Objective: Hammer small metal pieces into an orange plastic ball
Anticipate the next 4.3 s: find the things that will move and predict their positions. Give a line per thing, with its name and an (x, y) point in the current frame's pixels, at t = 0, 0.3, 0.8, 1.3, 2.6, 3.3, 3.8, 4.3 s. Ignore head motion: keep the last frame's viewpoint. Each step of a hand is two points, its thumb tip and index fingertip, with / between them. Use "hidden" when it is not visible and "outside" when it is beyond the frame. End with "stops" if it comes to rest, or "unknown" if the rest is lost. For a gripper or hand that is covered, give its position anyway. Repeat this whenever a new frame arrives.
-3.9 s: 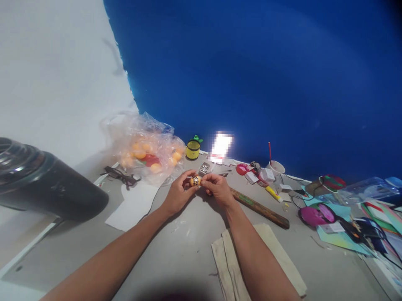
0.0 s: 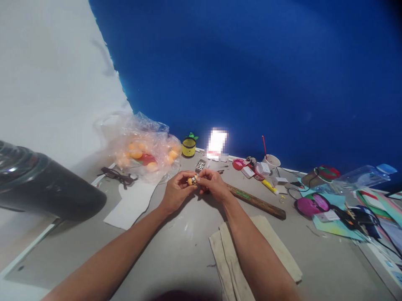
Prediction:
orange plastic ball: (192, 181) (193, 180) (191, 180) (187, 177) (187, 182) (184, 178) (186, 184) hidden
wooden-handled claw hammer: (245, 196) (245, 196) (245, 196) (246, 198) (242, 187) (255, 200) (251, 202) (250, 200)
left hand: (197, 186)/(194, 177) (199, 186)/(195, 177) (195, 180)/(193, 176) (193, 180)/(190, 171) (196, 188)/(194, 178) (191, 181)/(187, 173) (196, 183)/(195, 182) (197, 170)/(199, 174)
right hand: (194, 180)/(199, 180) (197, 177)/(200, 178) (202, 172)/(205, 175) (215, 189)/(220, 183) (209, 174)/(206, 167) (222, 183)/(221, 181) (219, 186)/(219, 182) (216, 179)/(224, 183)

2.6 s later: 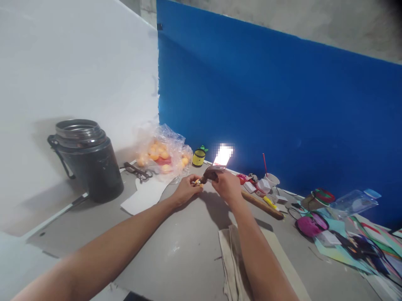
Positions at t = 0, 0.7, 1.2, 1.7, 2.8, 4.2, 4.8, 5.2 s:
orange plastic ball: (197, 182) (197, 179) (199, 185) hidden (202, 172) stops
wooden-handled claw hammer: (246, 195) (257, 212) (254, 216) stops
small box of metal pieces: (208, 174) (208, 174) (208, 174) (209, 174) (211, 178) (208, 185) stops
yellow pineapple-shaped cup: (199, 158) (199, 158) (199, 158) (199, 158) (199, 158) hidden (205, 165) (209, 166)
left hand: (204, 190)/(203, 181) (200, 183)/(197, 176) (204, 186)/(203, 185) (205, 177)/(205, 181) (205, 179)/(205, 174) unknown
right hand: (217, 179)/(213, 173) (227, 191)/(226, 189) (223, 195)/(223, 192) (221, 188)/(228, 193) (215, 174)/(213, 174) (213, 179)/(219, 187) (213, 179)/(217, 187) (215, 176)/(218, 163)

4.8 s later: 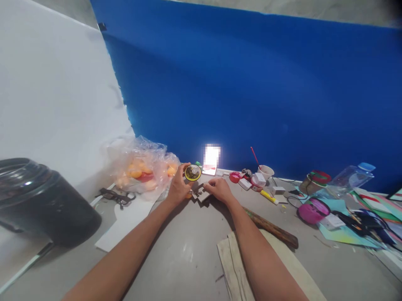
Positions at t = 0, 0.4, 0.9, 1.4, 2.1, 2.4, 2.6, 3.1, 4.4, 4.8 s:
yellow pineapple-shaped cup: (192, 173) (197, 173) (212, 173) (209, 180) (209, 181) (210, 179) (210, 179) (211, 180) (192, 163) (190, 164)
left hand: (193, 179)/(190, 165) (200, 180)/(193, 164) (203, 189)/(200, 193) (197, 196)/(193, 203) (196, 195)/(194, 199) (195, 194)/(193, 200) (195, 194)/(194, 200) (194, 195)/(194, 199) (193, 164)/(189, 156) (188, 194)/(193, 183)
right hand: (205, 185)/(210, 193) (206, 183)/(207, 167) (218, 180)/(214, 166) (220, 184)/(208, 171) (220, 184)/(208, 171) (220, 184)/(209, 171) (218, 184)/(210, 171) (218, 185)/(211, 172) (213, 182)/(209, 181) (214, 183)/(210, 181)

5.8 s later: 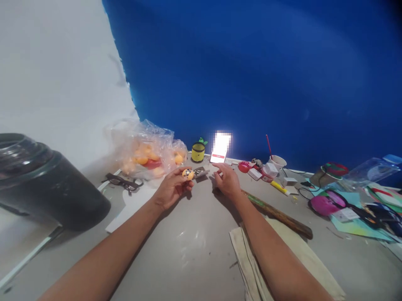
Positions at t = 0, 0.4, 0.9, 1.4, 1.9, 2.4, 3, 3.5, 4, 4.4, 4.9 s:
orange plastic ball: (188, 174) (183, 183) hidden hidden hidden hidden hidden hidden (201, 191) (201, 189) (201, 186)
small box of metal pieces: (200, 173) (200, 173) (207, 180) (205, 181) (203, 180) (202, 180) (201, 179) (197, 174) (193, 171) stops
left hand: (190, 179)/(191, 169) (191, 173)/(185, 178) (196, 181)/(195, 184) (194, 177)/(194, 182) (193, 179)/(194, 184) (193, 175)/(192, 180) (205, 173)/(203, 177) (213, 180)/(211, 183) (213, 184)/(210, 182) (205, 181)/(202, 181) (206, 181)/(206, 178)
right hand: (215, 173)/(209, 164) (211, 174)/(204, 176) (207, 179)/(200, 177) (207, 180)/(201, 177) (207, 181)/(201, 177) (205, 179)/(200, 176) (202, 177)/(197, 173) (216, 168)/(213, 162) (213, 169)/(210, 168) (202, 181)/(201, 181) (212, 172)/(213, 173)

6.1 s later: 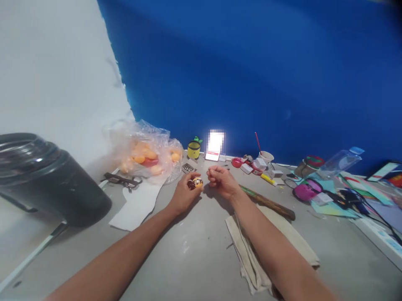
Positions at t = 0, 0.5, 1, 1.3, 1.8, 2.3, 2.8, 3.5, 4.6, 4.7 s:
wooden-handled claw hammer: (253, 196) (253, 196) (253, 196) (253, 196) (253, 196) (253, 196) (253, 196) (253, 196) (249, 192) (247, 188)
left hand: (204, 187)/(200, 176) (203, 186)/(199, 175) (204, 186)/(200, 177) (205, 187)/(200, 180) (206, 188)/(200, 183) (204, 189)/(203, 182) (201, 190)/(202, 184) (201, 188)/(202, 182) (199, 186)/(197, 175) (198, 185)/(197, 177)
right hand: (207, 171)/(209, 171) (206, 180)/(205, 180) (203, 182)/(204, 183) (203, 183)/(203, 184) (201, 185)/(202, 185) (200, 186)/(202, 187) (198, 187)/(201, 188) (198, 185)/(201, 186) (219, 179)/(221, 175) (217, 177)/(220, 171)

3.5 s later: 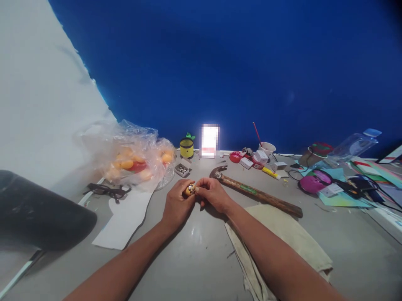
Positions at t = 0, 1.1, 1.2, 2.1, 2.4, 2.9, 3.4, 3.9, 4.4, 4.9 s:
orange plastic ball: (190, 190) (186, 185) (186, 184) (187, 188) (185, 187) (188, 186) (187, 185) (187, 187) (183, 187) (184, 183)
wooden-handled claw hammer: (254, 193) (250, 191) (247, 188) (235, 184) (235, 184) (237, 180) (236, 179) (237, 184) (234, 184) (251, 191)
left hand: (196, 193)/(197, 185) (193, 190)/(191, 178) (193, 190)/(191, 180) (195, 191)/(195, 188) (195, 191)/(194, 190) (195, 192)/(195, 184) (196, 190)/(193, 188) (196, 190)/(194, 188) (194, 192)/(192, 184) (191, 191)/(189, 178)
right hand: (192, 190)/(196, 190) (216, 179)/(219, 174) (214, 176)/(217, 170) (208, 173)/(206, 168) (207, 172)/(205, 168) (208, 170)/(207, 164) (206, 172)/(204, 167) (207, 172)/(203, 166) (204, 175)/(201, 171) (215, 176)/(216, 170)

